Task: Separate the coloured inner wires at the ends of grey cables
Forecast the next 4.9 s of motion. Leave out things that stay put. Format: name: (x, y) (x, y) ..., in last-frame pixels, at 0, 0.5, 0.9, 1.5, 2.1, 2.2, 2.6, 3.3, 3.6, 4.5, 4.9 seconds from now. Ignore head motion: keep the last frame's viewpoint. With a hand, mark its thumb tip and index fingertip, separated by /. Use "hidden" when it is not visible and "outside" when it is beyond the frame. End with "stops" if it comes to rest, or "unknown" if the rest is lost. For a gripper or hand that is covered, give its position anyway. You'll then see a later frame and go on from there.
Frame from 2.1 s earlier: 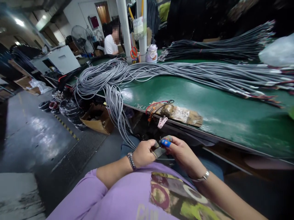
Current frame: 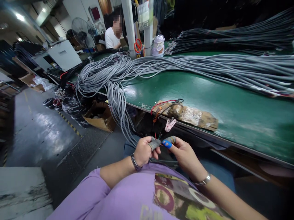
grey cable with coloured inner wires: (158, 141) (158, 143) (160, 143) (159, 142) (159, 141) (159, 141) (158, 140) (165, 138) (165, 139) (166, 138) (165, 141)
left hand: (161, 140)/(158, 148) (163, 145)/(159, 152) (163, 143)/(160, 151) (161, 141)/(158, 148) (161, 139)/(158, 148) (160, 139)/(157, 147) (159, 137)/(155, 144) (168, 133)/(166, 138) (170, 135)/(168, 140) (168, 134)/(166, 139) (168, 137)/(165, 144)
right hand: (163, 141)/(166, 145) (161, 140)/(160, 140) (161, 139)/(162, 141) (166, 138)/(164, 138) (162, 138)/(163, 141) (162, 138)/(163, 141) (164, 138)/(163, 141) (175, 117)/(168, 126) (176, 117)/(168, 126) (175, 119)/(168, 126) (176, 130)/(168, 135)

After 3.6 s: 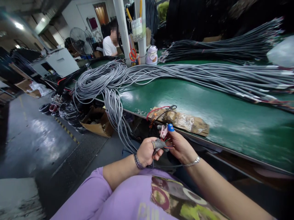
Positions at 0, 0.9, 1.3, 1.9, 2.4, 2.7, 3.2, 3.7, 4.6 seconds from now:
left hand: (165, 141)/(163, 147) (163, 140)/(162, 146) (163, 144)/(160, 150) (163, 146)/(161, 153) (167, 152)/(163, 157) (162, 147)/(160, 154) (161, 144)/(159, 152) (163, 139)/(163, 143) (164, 142)/(162, 148)
right hand: (169, 124)/(163, 133) (169, 126)/(163, 132) (170, 137)/(163, 142) (164, 144)/(165, 147) (161, 145)/(164, 148) (166, 143)/(164, 141) (170, 136)/(171, 136) (170, 124)/(162, 132) (167, 127)/(163, 133)

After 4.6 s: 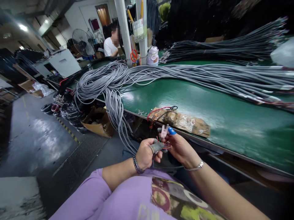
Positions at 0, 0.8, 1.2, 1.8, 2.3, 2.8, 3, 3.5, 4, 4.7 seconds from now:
left hand: (164, 143)/(162, 149) (164, 141)/(161, 147) (162, 145)/(158, 150) (161, 142)/(159, 147) (161, 143)/(159, 148) (160, 145)/(156, 150) (161, 142)/(158, 147) (162, 142)/(159, 147) (163, 151)/(159, 155) (164, 144)/(162, 150)
right hand: (168, 128)/(163, 133) (171, 123)/(162, 130) (168, 127)/(163, 131) (171, 127)/(166, 132) (171, 124)/(164, 129) (169, 127)/(163, 132) (169, 127)/(164, 132) (169, 124)/(163, 128) (163, 145)/(162, 145) (173, 128)/(165, 134)

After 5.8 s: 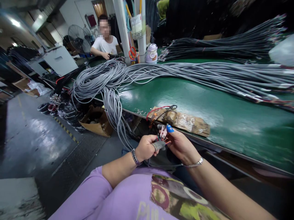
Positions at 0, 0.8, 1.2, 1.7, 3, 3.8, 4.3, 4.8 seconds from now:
grey cable with coloured inner wires: (159, 144) (158, 148) (156, 154) (155, 152) (157, 147) (156, 148) (156, 146) (157, 146)
left hand: (168, 142)/(162, 147) (165, 147)/(159, 152) (164, 153)/(160, 159) (160, 149)/(158, 154) (162, 140)/(161, 145) (161, 143)/(160, 147) (159, 138)/(159, 142) (161, 137)/(160, 143)
right hand: (167, 126)/(163, 132) (169, 135)/(161, 141) (161, 148)/(163, 151) (159, 146)/(160, 148) (167, 128)/(164, 136) (169, 127)/(162, 132) (166, 128)/(162, 134) (168, 128)/(163, 131)

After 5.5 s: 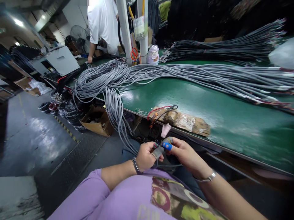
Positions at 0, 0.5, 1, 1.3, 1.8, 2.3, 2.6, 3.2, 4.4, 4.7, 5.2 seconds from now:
grey cable with coloured inner wires: (158, 151) (156, 149) (160, 146) (161, 146) (158, 149) (154, 147) (154, 146) (158, 144) (158, 145) (156, 145) (155, 142)
left hand: (166, 149)/(162, 153) (159, 143)/(159, 147) (165, 140)/(164, 143) (166, 141)/(165, 145) (164, 146)/(161, 150) (157, 141)/(156, 145) (158, 139)/(157, 144) (164, 139)/(161, 143) (163, 139)/(161, 144) (160, 141)/(160, 145) (158, 141)/(155, 145)
right hand: (164, 145)/(166, 148) (166, 141)/(165, 146) (171, 123)/(164, 131) (172, 123)/(164, 130) (166, 145)/(165, 147) (161, 143)/(163, 146) (170, 132)/(164, 138) (171, 123)/(163, 131) (169, 128)/(161, 131) (173, 127)/(164, 131) (169, 125)/(164, 130)

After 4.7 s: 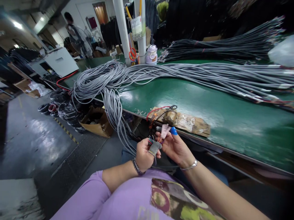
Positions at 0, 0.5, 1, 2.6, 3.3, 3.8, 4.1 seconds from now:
left hand: (159, 143)/(159, 146) (157, 142)/(154, 146) (157, 141)/(154, 146) (139, 93)/(140, 83) (178, 79)/(186, 69) (179, 84)/(187, 74) (187, 83)/(192, 73)

